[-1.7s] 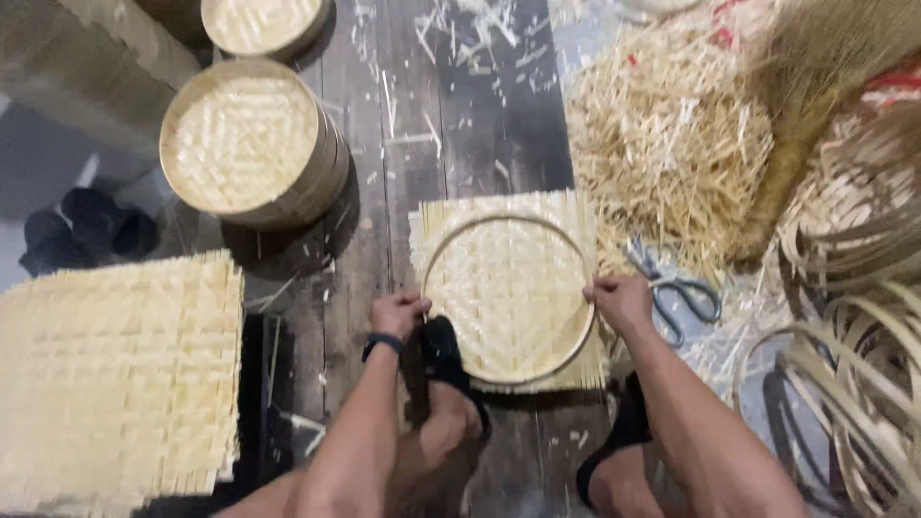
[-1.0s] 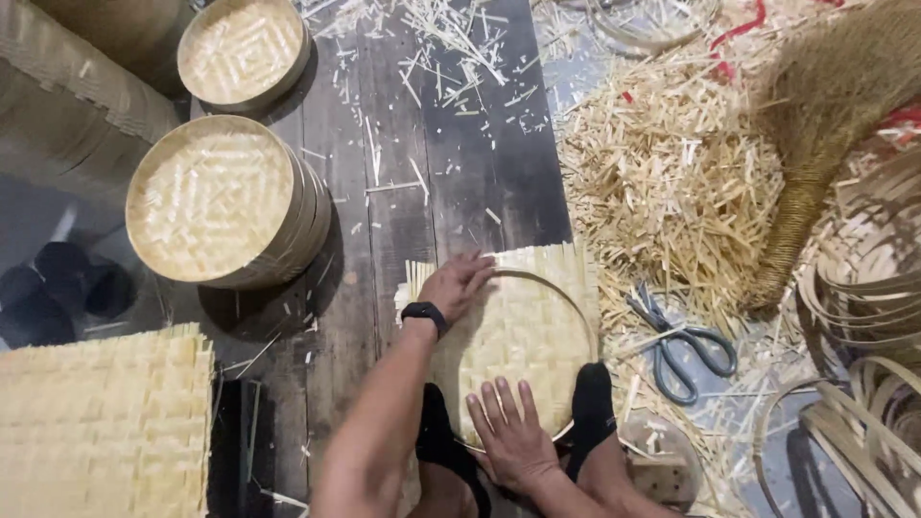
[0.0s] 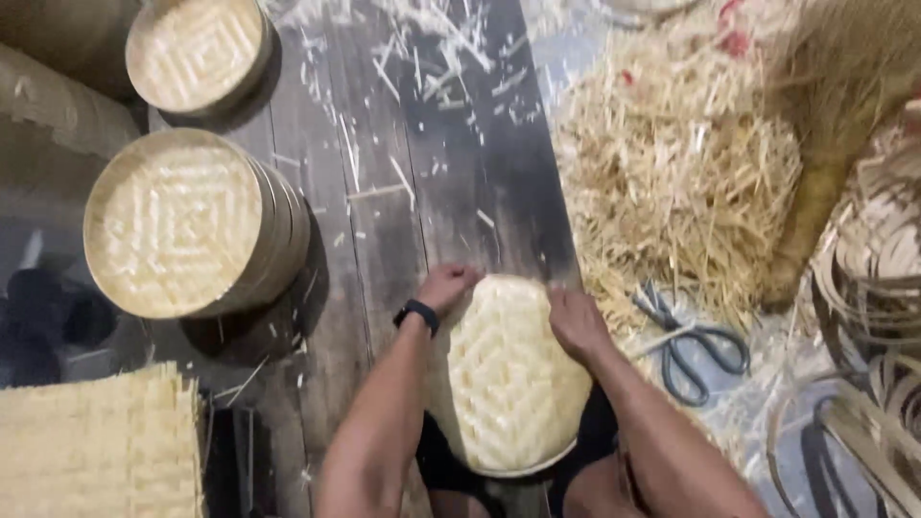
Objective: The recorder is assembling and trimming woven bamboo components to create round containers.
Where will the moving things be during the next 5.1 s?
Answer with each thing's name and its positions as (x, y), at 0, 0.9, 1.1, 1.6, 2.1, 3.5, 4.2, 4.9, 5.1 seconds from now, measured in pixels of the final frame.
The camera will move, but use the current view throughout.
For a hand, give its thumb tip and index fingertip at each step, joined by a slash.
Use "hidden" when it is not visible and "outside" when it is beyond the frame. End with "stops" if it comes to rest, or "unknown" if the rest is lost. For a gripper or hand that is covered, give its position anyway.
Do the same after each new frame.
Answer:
woven bamboo mat: (509, 374) (493, 476) (493, 476) (505, 345) (515, 421) (527, 397) (546, 411) stops
bamboo hoop: (509, 376) (493, 477) (493, 477) (505, 361) (512, 424) (526, 398) (546, 414) stops
round wooden mold with handle: hidden hidden hidden (506, 352) (511, 391) (513, 374) (530, 394) stops
large metal scissors: (681, 342) (681, 342) (681, 342) (681, 342) (681, 342) (616, 356) (620, 344) (633, 366) (629, 365)
left hand: (480, 276)/(471, 289) (315, 393)/(299, 369) (346, 390)/(345, 389) (346, 350)/(373, 343) (474, 373)/(450, 344) (547, 436)/(528, 372) (521, 470)/(546, 406) (574, 438)/(550, 356) (573, 443)/(551, 357)
right hand: (554, 285)/(557, 305) (795, 241)/(756, 266) (658, 302)/(638, 328) (643, 312)/(608, 317) (640, 355)/(652, 343) (623, 378)/(641, 367) (629, 363)/(661, 373) (638, 389)/(663, 369) (641, 395)/(663, 388)

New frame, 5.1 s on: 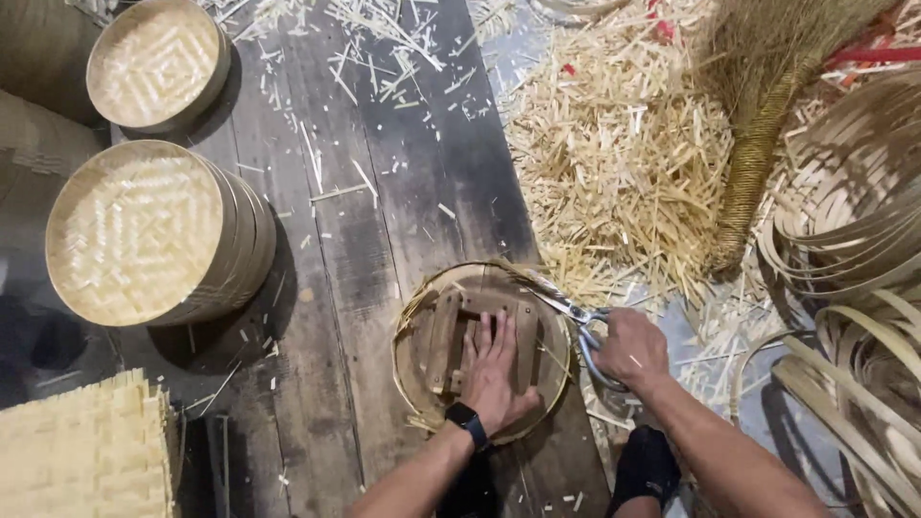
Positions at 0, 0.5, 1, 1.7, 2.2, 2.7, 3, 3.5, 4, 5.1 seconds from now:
large metal scissors: (581, 318) (595, 320) (595, 316) (569, 304) (590, 318) (595, 323) (587, 314) (599, 320) (573, 312) (580, 308)
left hand: (532, 393)/(505, 315) (506, 420)/(519, 338) (524, 383)/(468, 330) (532, 412)/(500, 342) (494, 405)/(502, 370) (494, 401)/(507, 355) (549, 348)/(468, 309) (534, 385)/(491, 311) (518, 421)/(514, 335) (484, 428)/(528, 376)
right hand: (595, 345)/(615, 337) (604, 324)/(620, 320) (597, 340)/(622, 321) (575, 322)/(601, 316) (598, 324)/(608, 315) (596, 347)/(621, 322) (603, 334)/(616, 327) (591, 341)/(621, 329) (578, 323)/(596, 297) (595, 314)/(608, 314)

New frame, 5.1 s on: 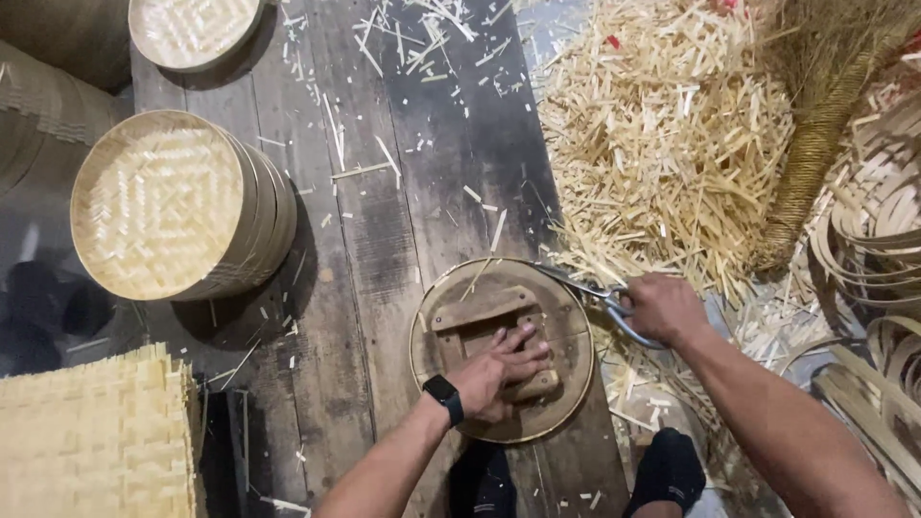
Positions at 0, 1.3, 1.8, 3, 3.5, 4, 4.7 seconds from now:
woven bamboo mat: (501, 350) (502, 352) (512, 336) (510, 340) (473, 280) outside outside
bamboo hoop: (501, 350) (502, 352) (512, 336) (510, 340) (473, 280) outside outside
round wooden mold with handle: (499, 348) (502, 351) (508, 340) (494, 358) (560, 393) (496, 367) (457, 332)
large metal scissors: (607, 298) (668, 320) stops
woven bamboo mat: (92, 443) (92, 443) (92, 443) (92, 443) (92, 443) (92, 443) outside
left hand: (499, 414)/(548, 365) (467, 249)/(475, 241) (431, 309)/(425, 309) (400, 324)/(421, 317) (398, 341)/(412, 336) (443, 342)/(460, 344) (181, 500)/(142, 505)
right hand: (620, 303)/(633, 304) (585, 348)/(599, 348) (601, 351)/(607, 333) (470, 314)/(467, 316) (617, 385)/(607, 350) (572, 340)/(521, 332) (565, 343)/(556, 351)

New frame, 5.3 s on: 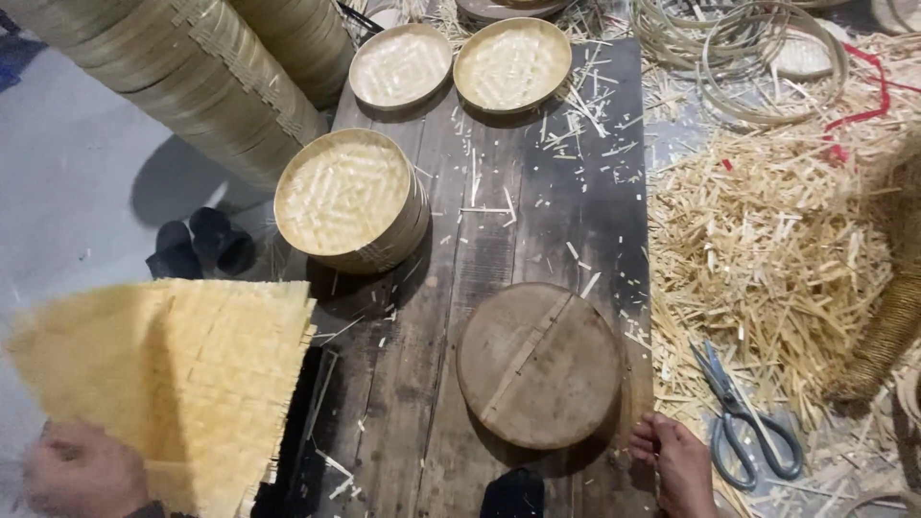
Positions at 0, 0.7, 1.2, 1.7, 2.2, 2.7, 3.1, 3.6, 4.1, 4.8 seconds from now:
woven bamboo mat: (161, 388) (545, 369) (547, 372) (577, 368) (551, 366) (553, 361) (549, 354) (562, 368) (554, 370) (554, 370)
bamboo hoop: hidden hidden hidden hidden hidden hidden hidden outside (673, 304) (627, 402)
left hand: (103, 434)/(105, 435) (532, 441)/(534, 422) (469, 359)/(463, 357) (514, 408)/(518, 399) (469, 363)/(460, 354) (568, 439)/(555, 368) (563, 430)/(547, 367) (560, 390)/(544, 320) (513, 225)/(538, 249) (516, 289)/(507, 314)
right hand: (663, 420)/(646, 420) (650, 383)/(644, 402) (650, 394)/(651, 401) (557, 411)/(562, 376) (551, 404)/(557, 366) (579, 394)/(575, 357) outside outside (843, 453)/outside (770, 349)/(786, 399)

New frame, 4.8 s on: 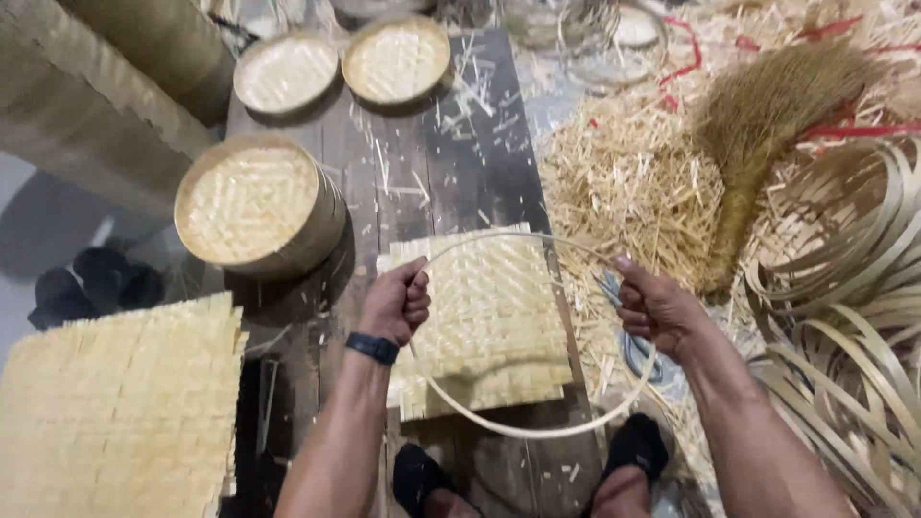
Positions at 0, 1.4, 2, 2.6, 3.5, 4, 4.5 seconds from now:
woven bamboo mat: (475, 321) (475, 321) (475, 321) (475, 321) (471, 313) (474, 333) (474, 342)
bamboo hoop: (530, 334) (472, 336) (469, 339) (476, 345) (475, 325) (474, 336) (474, 344)
left hand: (420, 262)/(416, 285) (397, 343)/(389, 315) (397, 354)/(388, 350) (401, 356)/(397, 350) (452, 265)/(454, 258) (454, 274)/(450, 289) (454, 271)/(447, 286)
right hand: (622, 261)/(640, 295) (541, 331)/(551, 330) (544, 337)/(552, 331) (551, 337)/(555, 337) (452, 367)/(453, 337) (474, 266)/(475, 272) (514, 268)/(522, 294)

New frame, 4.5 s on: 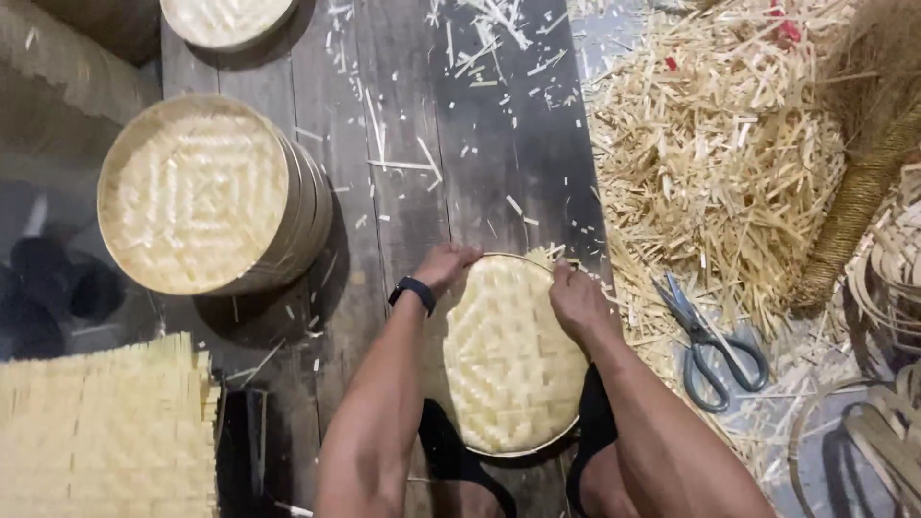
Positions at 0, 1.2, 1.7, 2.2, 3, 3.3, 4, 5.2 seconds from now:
large metal scissors: (708, 342) (708, 342) (708, 342) (708, 342) (708, 342) (686, 349) (652, 353) (658, 333)
woven bamboo mat: (509, 354) (494, 394) (494, 394) (509, 352) (562, 365) (567, 368) (551, 357) (558, 364)
bamboo hoop: (509, 355) (494, 392) (494, 392) (509, 355) (562, 361) (562, 365) (549, 356) (561, 362)
left hand: (479, 247)/(470, 265) outside/(606, 503) outside (417, 312)/(392, 307) (476, 317)/(440, 305) (604, 348)/(551, 301) (611, 326)/(538, 305) (607, 399)/(567, 334)
right hand: (563, 258)/(568, 284) (716, 301)/(738, 282) (675, 448)/(681, 432) (579, 345)/(589, 332) (672, 343)/(684, 327) (694, 384)/(708, 369) (643, 365)/(665, 352) (651, 348)/(680, 355)

